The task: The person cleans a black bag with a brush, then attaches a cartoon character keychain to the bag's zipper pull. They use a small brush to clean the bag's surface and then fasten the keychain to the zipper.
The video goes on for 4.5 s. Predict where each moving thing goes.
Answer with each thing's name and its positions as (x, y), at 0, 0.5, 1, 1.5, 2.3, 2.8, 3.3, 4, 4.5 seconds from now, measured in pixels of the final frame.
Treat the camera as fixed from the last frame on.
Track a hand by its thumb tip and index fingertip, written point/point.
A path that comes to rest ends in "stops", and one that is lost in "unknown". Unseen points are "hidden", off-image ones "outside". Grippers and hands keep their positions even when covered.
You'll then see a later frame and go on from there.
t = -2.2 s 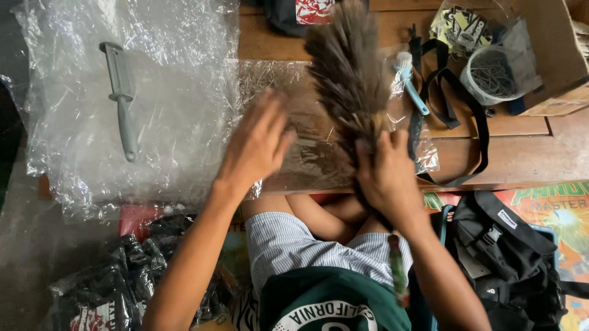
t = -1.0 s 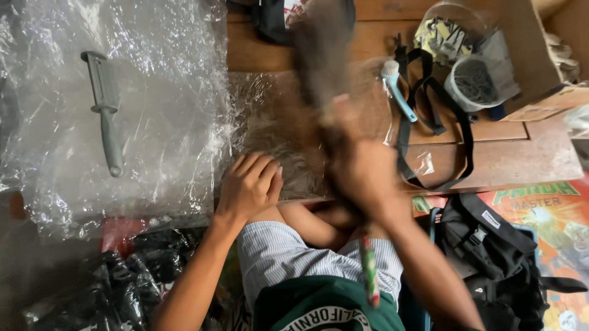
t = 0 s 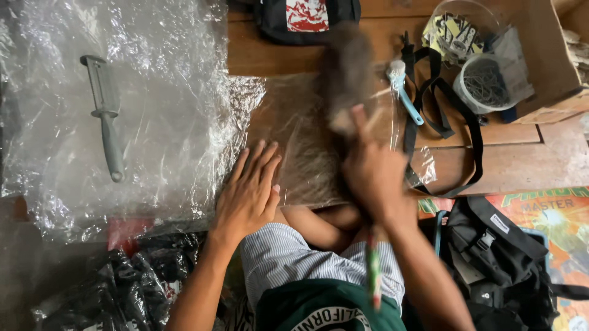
brown feather duster: (348, 115) (355, 123) (340, 139) outside outside stops
clear plastic bag: (304, 138) (304, 138) (304, 138) (304, 138) (304, 138) (302, 116) (272, 140) (183, 111) (296, 132)
grey knife sharpener: (105, 115) (105, 115) (105, 115) (105, 115) (105, 115) (105, 115) (105, 115) (91, 110) (110, 119)
left hand: (277, 188)/(279, 157) (279, 189)/(280, 156) (349, 203)/(371, 130) outside (377, 21)/(372, 2) (261, 59)/(259, 65) (106, 160)/(66, 129) (95, 148)/(97, 154) (131, 152)/(93, 132)
right hand: (358, 150)/(354, 108) (373, 155)/(364, 117) (471, 121)/(438, 107) outside outside (356, 70)/(356, 24) (383, 44)/(372, 44) (224, 37)/(225, 44) (315, 69)/(308, 61)

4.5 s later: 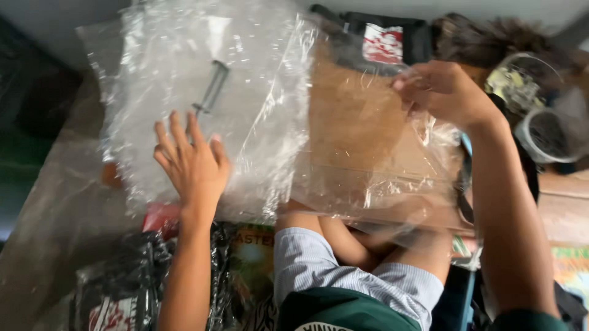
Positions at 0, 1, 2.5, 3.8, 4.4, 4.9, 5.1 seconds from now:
clear plastic bag: (368, 147) (374, 157) (383, 111) stops
black pouch with red print: (382, 43) (382, 43) (380, 162) (390, 163) (394, 167) stops
small light blue brush: (467, 144) (467, 144) (474, 129) (532, 122) (399, 155) (443, 144) (449, 187)
left hand: (216, 139)/(191, 117) (393, 210)/(388, 177) (430, 208)/(427, 175) (414, 196)/(412, 176) (408, 198)/(391, 204) stops
right hand: (401, 93)/(395, 86) (420, 61)/(405, 59) (470, 163)/(480, 156) (541, 164)/(534, 160) (427, 154)/(424, 155) (467, 148)/(465, 147) (478, 178)/(471, 172)

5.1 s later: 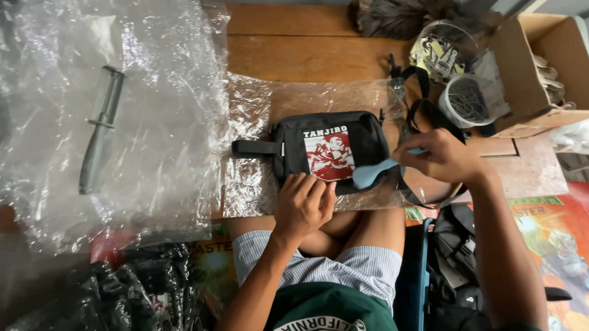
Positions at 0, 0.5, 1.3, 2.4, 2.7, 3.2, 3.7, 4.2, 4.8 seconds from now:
small light blue brush: (382, 167) (380, 91) (335, 67) (344, 68) stops
cartoon skull keychain tag: hidden hidden hidden hidden hidden outside (407, 78) (365, 103) (364, 104)
left hand: (335, 185)/(321, 196) (342, 189)/(327, 195) (347, 186)/(341, 186) (576, 47)/(587, 37) (524, 62)/(557, 20) (585, 3)/(564, 7) (393, 71)/(392, 69) (347, 105)/(348, 96) (348, 112)/(351, 100)
right hand: (405, 155)/(398, 150) (393, 100)/(393, 97) (354, 76)/(346, 66) (528, 73)/(532, 62) outside/(577, 51) outside (471, 96)/(467, 99) (448, 106)/(448, 101) (510, 66)/(503, 71)

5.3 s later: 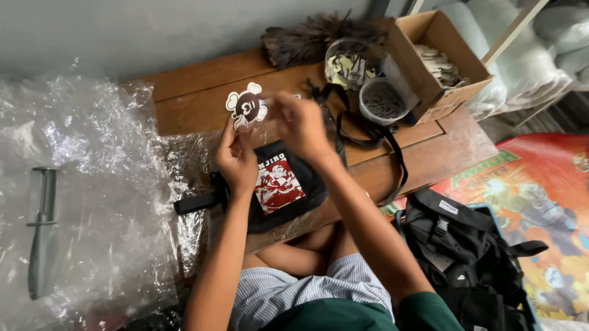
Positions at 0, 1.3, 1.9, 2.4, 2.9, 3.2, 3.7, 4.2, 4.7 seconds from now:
cartoon skull keychain tag: (247, 106) (247, 108) (255, 109) stops
left hand: (244, 131)/(233, 118) (240, 132)/(237, 118) (246, 131)/(244, 120) (250, 132)/(246, 123) (248, 131)/(245, 119) (249, 131)/(245, 119) (249, 131)/(246, 119) (250, 130)/(247, 119) (249, 131)/(222, 113)
right hand: (272, 104)/(262, 102) (252, 121)/(254, 122) (255, 118)/(258, 120) (257, 119)/(256, 122) (261, 116)/(260, 120) (259, 116)/(262, 120) (259, 116)/(261, 119) (258, 116)/(261, 118) (253, 119)/(252, 114)

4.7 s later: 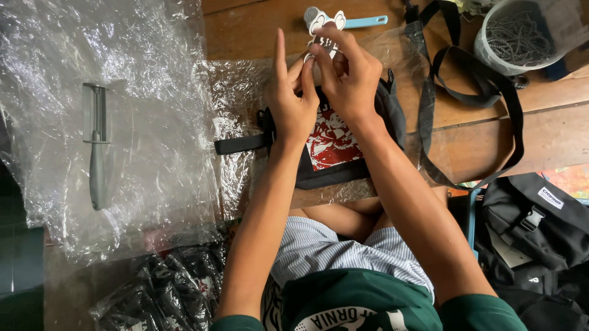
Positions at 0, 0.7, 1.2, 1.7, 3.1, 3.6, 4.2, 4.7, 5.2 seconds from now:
cartoon skull keychain tag: (325, 32) (322, 30) (318, 38) (301, 37) (292, 32) (295, 33) (300, 37) (309, 45) (337, 70)
small metal ball chain: hidden hidden hidden (303, 48) (289, 63) (290, 65) (298, 63) (320, 51) (359, 55)
left hand: (309, 62)/(277, 33) (304, 60)/(283, 34) (296, 61)/(301, 37) (280, 59)/(275, 36) (282, 61)/(266, 44) (285, 60)/(273, 47) (286, 61)/(277, 49) (286, 61)/(287, 53) (322, 77)/(315, 57)
right hand: (316, 46)/(316, 37) (311, 49)/(312, 37) (316, 46)/(313, 45) (323, 51)/(324, 55) (297, 75)/(298, 74) (294, 76)/(293, 78) (301, 75)/(308, 78) (341, 58)/(340, 51) (371, 55)/(375, 52)

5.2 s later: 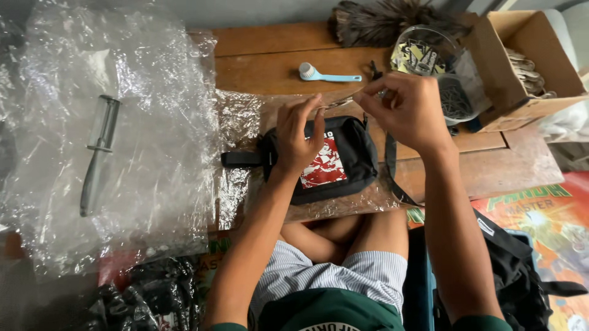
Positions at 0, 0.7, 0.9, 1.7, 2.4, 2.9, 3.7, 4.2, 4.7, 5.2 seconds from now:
cartoon skull keychain tag: (335, 104) (405, 131) (422, 148) (400, 188) (381, 194) (377, 194) (378, 195) (377, 196) (372, 197) (372, 195)
left hand: (322, 108)/(320, 93) (344, 130)/(341, 113) (345, 128)/(346, 123) (344, 138)/(384, 145) (366, 146)/(356, 150) (363, 156)/(370, 148) stops
right hand: (360, 95)/(362, 94) (408, 118)/(409, 99) (424, 109)/(422, 110) (390, 162)/(383, 165) (374, 158)/(373, 160) (368, 157)/(370, 151) (369, 164)/(369, 154) (375, 163)/(371, 159) (368, 161)/(372, 159) (368, 160)/(371, 158)

